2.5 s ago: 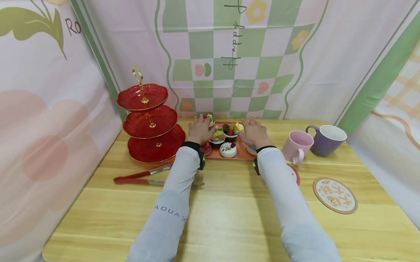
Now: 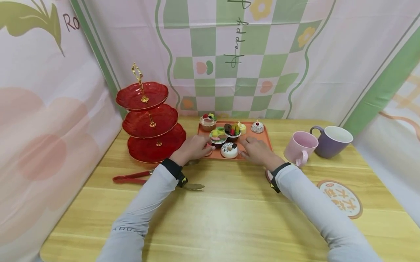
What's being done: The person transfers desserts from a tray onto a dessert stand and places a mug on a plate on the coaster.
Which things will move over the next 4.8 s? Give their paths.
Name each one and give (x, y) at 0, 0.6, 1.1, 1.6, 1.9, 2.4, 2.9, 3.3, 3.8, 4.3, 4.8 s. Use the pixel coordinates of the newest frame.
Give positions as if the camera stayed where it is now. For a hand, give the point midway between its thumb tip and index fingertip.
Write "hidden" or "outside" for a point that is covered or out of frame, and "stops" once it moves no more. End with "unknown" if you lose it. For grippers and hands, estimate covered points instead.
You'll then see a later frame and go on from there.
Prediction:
metal tongs with red handles: (144, 178) (144, 178) (144, 178) (144, 178) (144, 178) (144, 178) (160, 172) (160, 173) (161, 173) (163, 171) (164, 170)
left hand: (219, 148) (215, 154) (198, 159) (181, 166) (173, 172) (159, 179) stops
right hand: (247, 148) (247, 157) (246, 165) (249, 172) (248, 177) (246, 183) (247, 186) (247, 187) (246, 187) (245, 186) (247, 183)

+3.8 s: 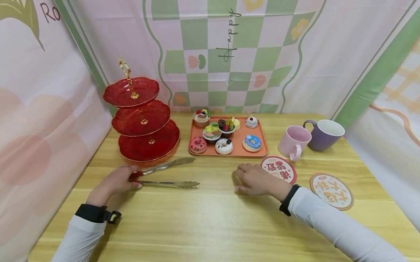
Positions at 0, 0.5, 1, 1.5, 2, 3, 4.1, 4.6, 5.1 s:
metal tongs with red handles: (152, 176) (154, 174) (155, 173) (160, 167) (168, 161) (179, 150) (182, 148) stops
left hand: (147, 181) (149, 181) (151, 181) (157, 176) (165, 171) (175, 163) (178, 160) stops
right hand: (241, 183) (241, 183) (242, 179) (249, 170) (256, 162) (270, 150) stops

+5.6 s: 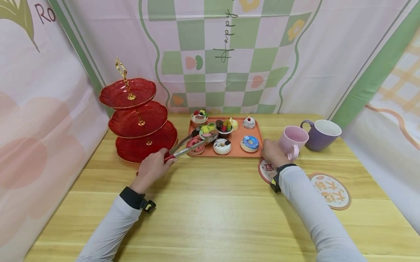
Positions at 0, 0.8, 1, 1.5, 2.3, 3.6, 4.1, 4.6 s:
metal tongs with red handles: (180, 148) (167, 147) (162, 147) (152, 147) (142, 151) (141, 155) (138, 162) (131, 169)
cupcake with yellow and green fruit: (208, 132) (196, 125) (190, 124) (179, 123) (165, 131) stops
left hand: (178, 161) (166, 160) (161, 160) (152, 160) (140, 163) (141, 170) (139, 175) (132, 183)

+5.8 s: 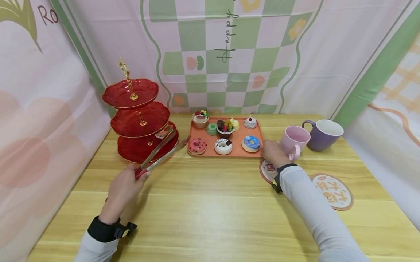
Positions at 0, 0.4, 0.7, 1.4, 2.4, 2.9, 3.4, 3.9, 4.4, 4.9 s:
metal tongs with red handles: (151, 160) (161, 158) (167, 154) (181, 148) (199, 142) (200, 141) (201, 141) (200, 142) (192, 145) (184, 148)
cupcake with chocolate and fruit: (224, 128) (224, 128) (224, 128) (224, 128) (224, 128) (224, 128) (224, 128) (226, 127) (221, 126) (214, 128)
left hand: (149, 175) (158, 171) (165, 167) (180, 160) (197, 155) (198, 152) (198, 152) (198, 154) (192, 157) (184, 160)

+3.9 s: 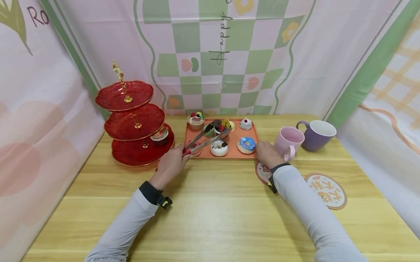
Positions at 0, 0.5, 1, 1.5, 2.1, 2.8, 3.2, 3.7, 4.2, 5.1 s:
metal tongs with red handles: (196, 143) (188, 147) (180, 150) (168, 154) (157, 158) (145, 160) (135, 166) (122, 170) (104, 178) (100, 179)
cupcake with chocolate and fruit: (222, 128) (217, 128) (210, 130) (199, 131) (189, 133) (176, 134) (167, 137) (153, 139) (132, 144) (125, 145)
left hand: (194, 156) (188, 159) (180, 162) (169, 165) (158, 169) (146, 173) (136, 178) (124, 184) (107, 189) (102, 188)

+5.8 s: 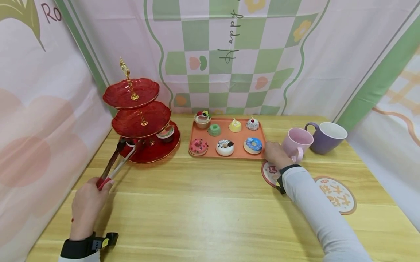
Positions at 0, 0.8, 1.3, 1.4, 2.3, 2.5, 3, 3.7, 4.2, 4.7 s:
metal tongs with red handles: (108, 174) (101, 183) (105, 187) (108, 187) (136, 170) (140, 165) (154, 156) (167, 147) (176, 141) (180, 138)
left hand: (112, 185) (103, 194) (106, 198) (108, 198) (136, 184) (142, 179) (154, 167) (170, 157) (179, 150) (182, 146)

